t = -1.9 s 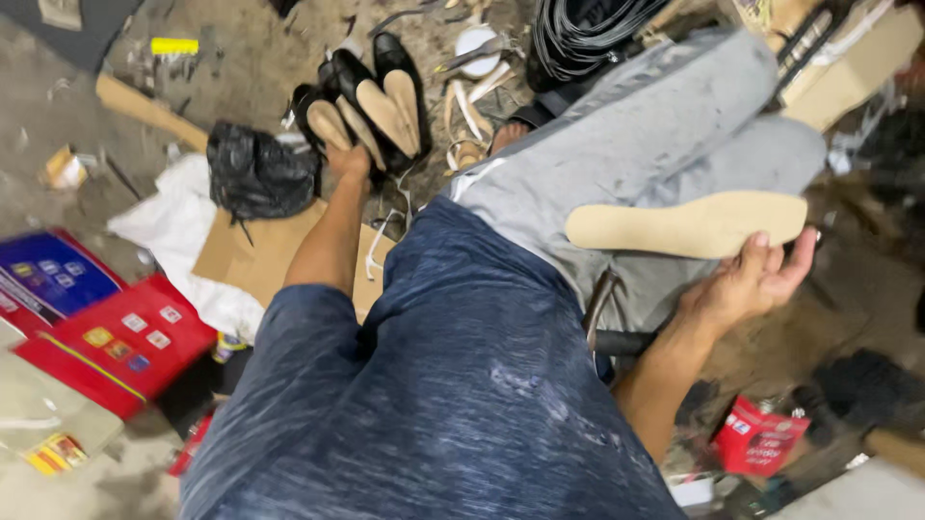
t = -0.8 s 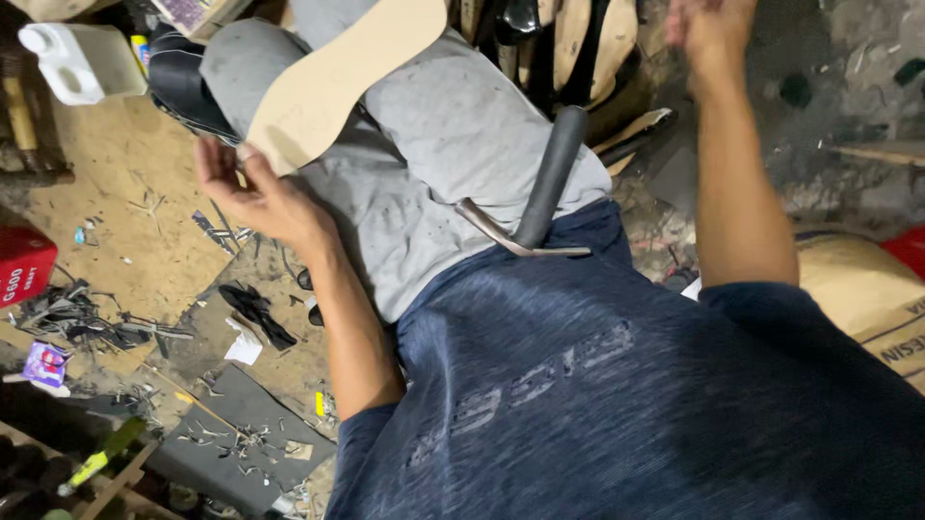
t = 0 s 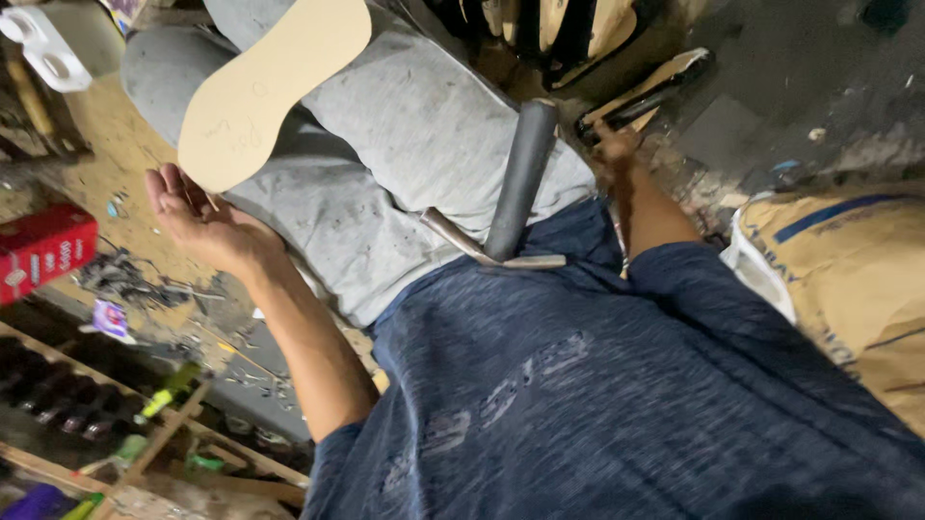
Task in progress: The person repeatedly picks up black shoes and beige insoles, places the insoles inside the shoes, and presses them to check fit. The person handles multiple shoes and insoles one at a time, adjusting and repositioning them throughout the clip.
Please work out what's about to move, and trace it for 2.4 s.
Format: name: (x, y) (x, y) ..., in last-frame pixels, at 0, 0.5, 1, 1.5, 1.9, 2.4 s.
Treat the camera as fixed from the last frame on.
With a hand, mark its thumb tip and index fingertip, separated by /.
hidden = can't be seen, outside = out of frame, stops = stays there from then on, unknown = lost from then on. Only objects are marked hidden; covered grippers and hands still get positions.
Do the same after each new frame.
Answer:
beige cardboard insole template: (272, 84) (284, 58) outside outside (178, 47) (164, 93)
glossy black shoe on a last: (646, 95) (718, 12) (72, 153) (14, 226) outside outside
left hand: (153, 202)/(143, 164) (182, 189)/(137, 177) (66, 95)/outside (38, 151)/outside outside outside
right hand: (593, 99)/(632, 97) (698, 49)/(683, 24) (356, 67)/(286, 2) (187, 9)/outside (142, 113)/(148, 104) (134, 140)/(150, 132)

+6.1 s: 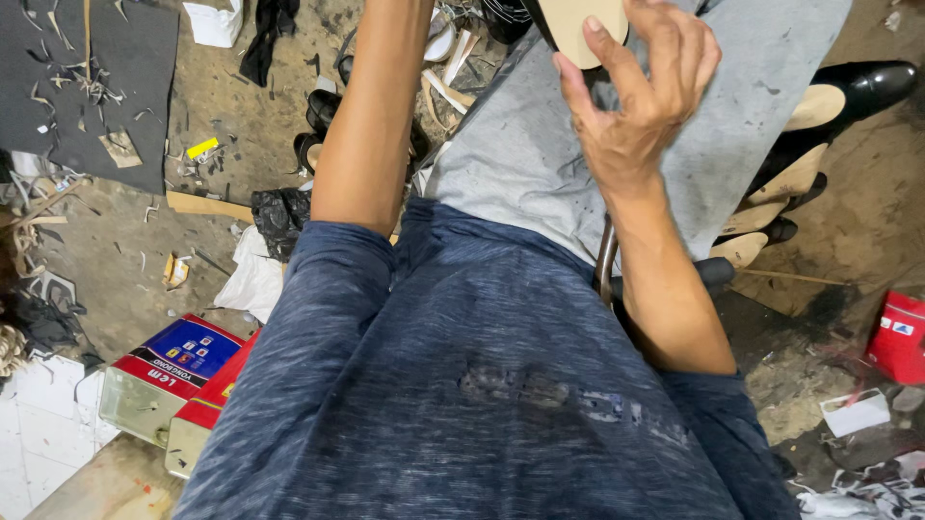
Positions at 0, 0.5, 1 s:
beige cardboard insole template: (581, 23) (572, 13) outside
right hand: (552, 61)/(588, 32) (560, 73)/(577, 31) (598, 87)/(648, 67)

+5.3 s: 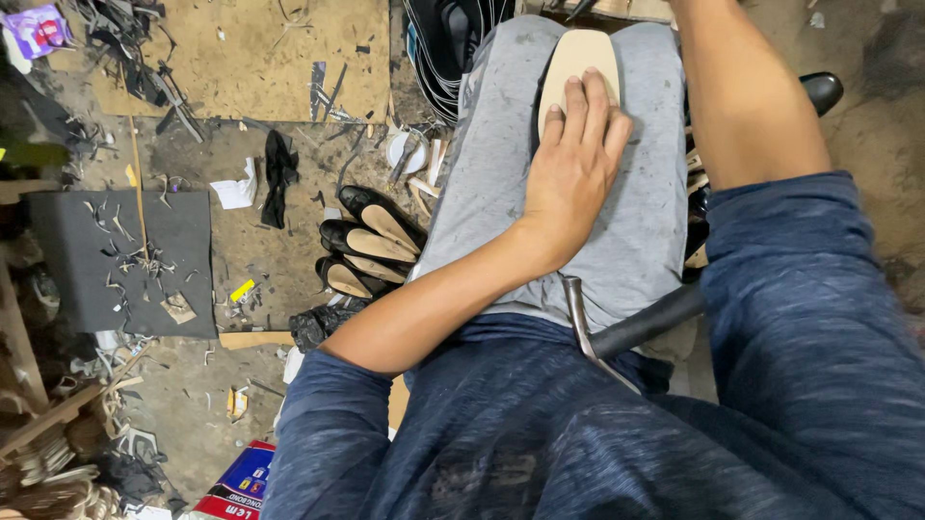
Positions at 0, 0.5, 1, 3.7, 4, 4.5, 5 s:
beige cardboard insole template: (578, 79) (582, 70) (607, 159) (592, 107) stops
glossy black shoe on a last: (542, 116) (542, 115) (574, 168) (558, 129) (554, 134) (552, 131) (554, 126)
left hand: (600, 145)/(604, 102) (606, 138)/(607, 98) (634, 169)/(674, 118) (612, 153)/(631, 126) (605, 157)/(626, 129) stops

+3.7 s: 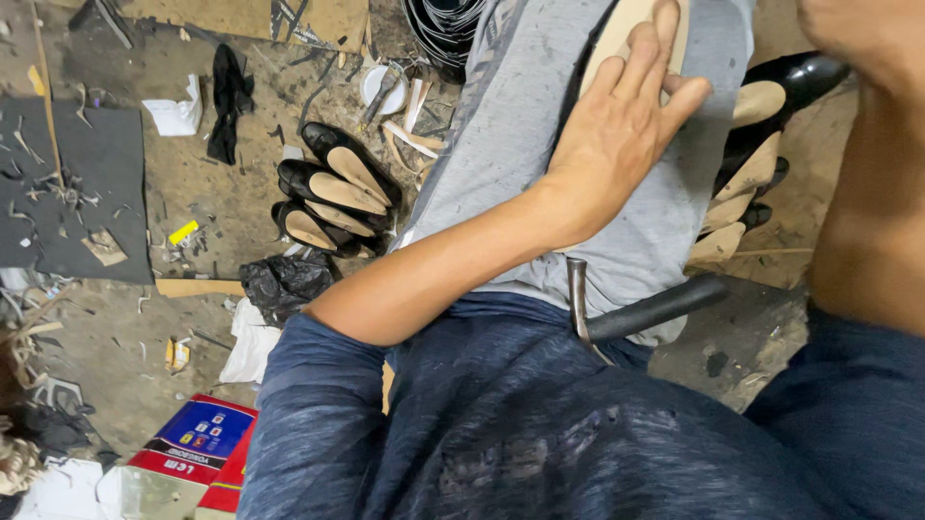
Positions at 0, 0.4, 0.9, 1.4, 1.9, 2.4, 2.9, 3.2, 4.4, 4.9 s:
beige cardboard insole template: (624, 51) (618, 51) (617, 58) (622, 54) (600, 114) (596, 121) (590, 136) (589, 143) (620, 131) (626, 135)
glossy black shoe on a last: (582, 72) (577, 78) (574, 74) (577, 68) (576, 54) (545, 159) (540, 167) (540, 164) hidden hidden
thin silver marking pen: hidden hidden hidden hidden (672, 115) (662, 136) (616, 190) (598, 217) (516, 240) hidden
left hand: (637, 107)/(664, 78) (629, 111)/(659, 81) (628, 110)/(659, 84) (627, 111)/(653, 84) (612, 96)/(640, 61) (608, 89)/(651, 46) (577, 122)/(658, 43) (573, 143)/(645, 54) (593, 129)/(669, 62) unknown

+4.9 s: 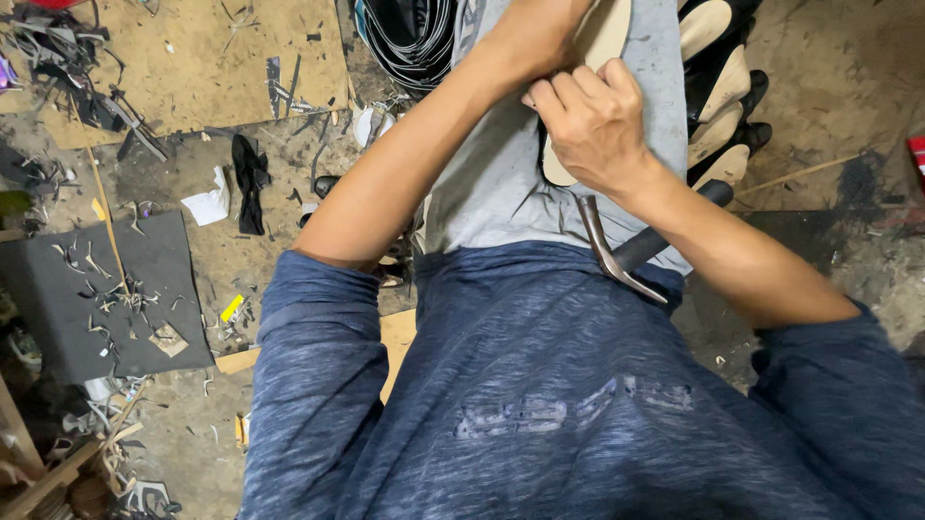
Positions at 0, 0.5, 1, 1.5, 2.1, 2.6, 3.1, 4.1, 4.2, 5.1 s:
beige cardboard insole template: (600, 68) (604, 61) (634, 62) (633, 21) (656, 38) (656, 38) (656, 38) (656, 38) (656, 38) (672, 27)
glossy black shoe on a last: hidden (554, 82) (573, 61) outside outside outside outside (318, 330) (327, 328) hidden
right hand: (527, 97)/(545, 99) (575, 112)/(639, 29) (607, 113)/(647, 51) (604, 85)/(658, 5) outside outside outside (691, 39)/(699, 21) (677, 56)/(683, 35) (828, 55)/(843, 47)

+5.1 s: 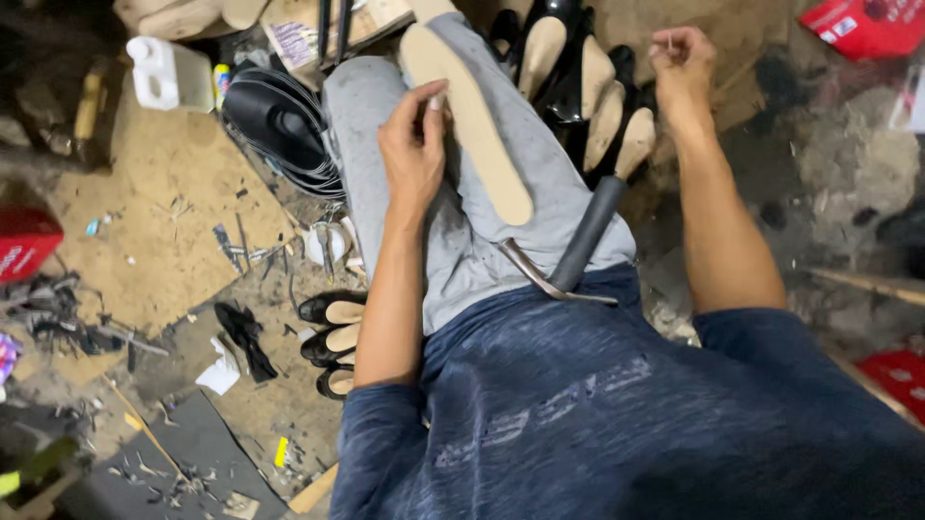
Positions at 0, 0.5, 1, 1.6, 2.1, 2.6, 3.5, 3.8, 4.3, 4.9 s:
beige cardboard insole template: (470, 123) (454, 137) (450, 140) (439, 131) (422, 73) (422, 91) (392, 20) outside (280, 13) outside
thin silver marking pen: hidden hidden (653, 143) (678, 147) (698, 150) (687, 158) (675, 142) (675, 133) (589, 70) outside
left hand: (433, 104)/(440, 82) (421, 114)/(429, 99) (423, 115)/(430, 101) (480, 175)/(436, 141) (420, 147)/(405, 101) (422, 155)/(408, 109) (399, 112)/(375, 63) (310, 26)/outside outside outside
right hand: (643, 27)/(651, 16) (621, 126)/(633, 131) (640, 120)/(663, 119) (640, 79)/(651, 66) (681, 137)/(686, 127) (670, 143)/(675, 136) (660, 118)/(663, 108) (658, 114)/(662, 101) (652, 101)/(656, 88) outside

